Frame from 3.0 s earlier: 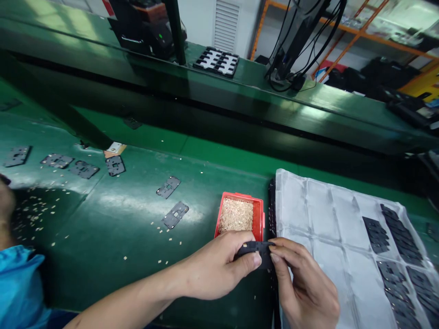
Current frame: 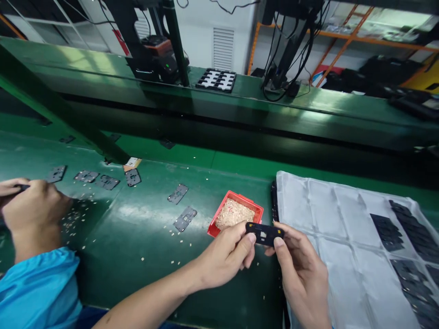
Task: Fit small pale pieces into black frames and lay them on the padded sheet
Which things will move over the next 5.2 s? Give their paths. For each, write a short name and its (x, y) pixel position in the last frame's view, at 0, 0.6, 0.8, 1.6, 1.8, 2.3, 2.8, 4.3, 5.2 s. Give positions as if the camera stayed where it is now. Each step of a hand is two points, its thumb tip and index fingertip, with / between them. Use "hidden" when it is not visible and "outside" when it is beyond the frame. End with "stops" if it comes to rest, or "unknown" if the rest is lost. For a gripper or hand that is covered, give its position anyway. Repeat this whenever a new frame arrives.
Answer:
black plastic frame: (264, 235) (269, 263) (266, 266) (247, 278) (248, 279) (244, 280) (237, 279) (210, 280) hidden
black plastic frame: (185, 218) (185, 218) (185, 218) (185, 218) (185, 218) (185, 218) (185, 218) (180, 214) (239, 243)
left hand: (256, 233)/(256, 249) (262, 261)/(261, 283) (259, 262)/(258, 283) (239, 264)/(246, 278) (238, 262)/(243, 280) (236, 259)/(239, 279) (232, 265)/(230, 279) (188, 219)/(186, 220) (244, 239)/(248, 257)
right hand: (276, 239)/(273, 230) (283, 252)/(276, 255) (281, 256)/(273, 258) (265, 267)/(265, 268) (265, 270)/(265, 272) (261, 272)/(263, 273) (255, 275)/(256, 269) (230, 285)/(227, 272) (260, 254)/(260, 252)

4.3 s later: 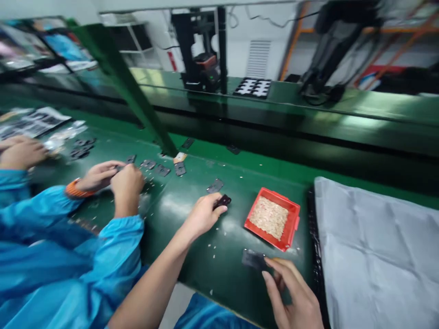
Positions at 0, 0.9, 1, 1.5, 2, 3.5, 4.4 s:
black plastic frame: (222, 202) (284, 234) (284, 234) (287, 235) (288, 237) (279, 222) (308, 240)
left hand: (228, 208)/(226, 208) (293, 229)/(293, 249) (290, 227)/(293, 248) (290, 235)/(295, 257) (291, 236)/(295, 258) (274, 216)/(274, 231) (295, 244)/(299, 258)
right hand: (269, 274)/(266, 261) (304, 250)/(306, 247) (305, 248)/(305, 244) (296, 241)/(284, 234) (298, 241)/(284, 237) (283, 228)/(278, 223) (292, 233)/(303, 233)

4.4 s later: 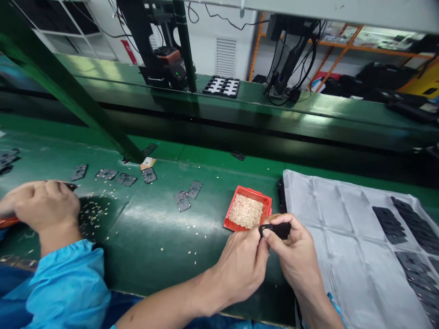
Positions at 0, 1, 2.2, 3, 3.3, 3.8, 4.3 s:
black plastic frame: (276, 230) (279, 235) (273, 242) (271, 255) (270, 261) (271, 268) (266, 268)
left hand: (266, 237)/(270, 249) (267, 242)/(274, 243) (266, 253)/(276, 242) (263, 258)/(269, 276) (263, 266)/(276, 267) (261, 278)/(273, 264) (257, 274)/(263, 289)
right hand: (262, 227)/(272, 225) (267, 231)/(274, 230) (269, 241)/(276, 247) (260, 248)/(264, 249) (255, 254)/(260, 256) (256, 269)/(263, 269) (257, 269)/(256, 260)

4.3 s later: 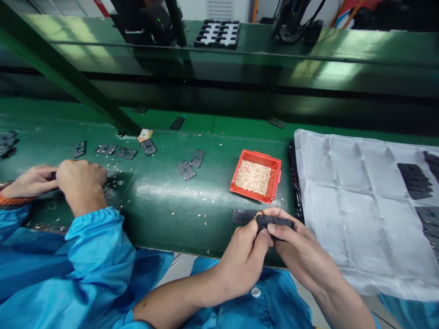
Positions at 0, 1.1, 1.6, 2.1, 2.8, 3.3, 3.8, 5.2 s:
black plastic frame: (275, 225) (242, 219) stops
black plastic frame: (276, 122) (276, 122) (276, 122) (273, 122) (269, 121) (277, 142) (292, 185) (287, 228)
left hand: (267, 229)/(273, 241) (231, 219)/(224, 228) (291, 118)/(289, 113) (288, 123)/(286, 117) (271, 124)/(270, 121) unknown
right hand: (267, 224)/(266, 218) (263, 238)/(262, 240) unknown

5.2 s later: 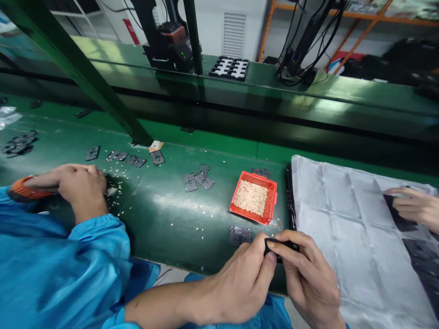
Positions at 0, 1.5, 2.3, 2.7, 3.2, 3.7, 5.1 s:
black plastic frame: (281, 248) (280, 225) (278, 219) (279, 219) (278, 215) stops
left hand: (273, 254)/(277, 258) (272, 231)/(275, 232) (271, 224)/(274, 228) (270, 223)/(273, 226) (271, 217)/(275, 221) (270, 216)/(274, 223) (270, 216)/(273, 225)
right hand: (286, 253)/(269, 246) (283, 229)/(272, 222) (281, 223)/(268, 218) (282, 223)/(269, 224) (281, 219)/(268, 213) (279, 220)/(267, 213) (281, 218)/(273, 218)

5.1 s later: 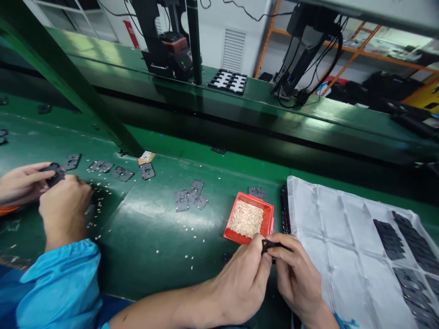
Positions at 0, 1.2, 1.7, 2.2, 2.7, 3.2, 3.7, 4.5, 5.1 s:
black plastic frame: (274, 248) (273, 245) (275, 252) (279, 252) (278, 253) (263, 230) (266, 216) (269, 229) (274, 239)
left hand: (269, 253)/(271, 261) (266, 241)/(262, 264) (269, 247)/(267, 274) (274, 249)/(269, 275) (275, 248)/(270, 273) (256, 226)/(255, 244) (253, 221)/(264, 219) (262, 231)/(257, 249) (267, 240)/(262, 263)
right hand: (279, 254)/(272, 256) (290, 250)/(289, 248) (295, 258)/(290, 256) (299, 258)/(296, 256) (298, 258)/(292, 256) (299, 238)/(299, 232) (272, 223)/(269, 213) (281, 231)/(273, 220) (289, 237)/(279, 228)

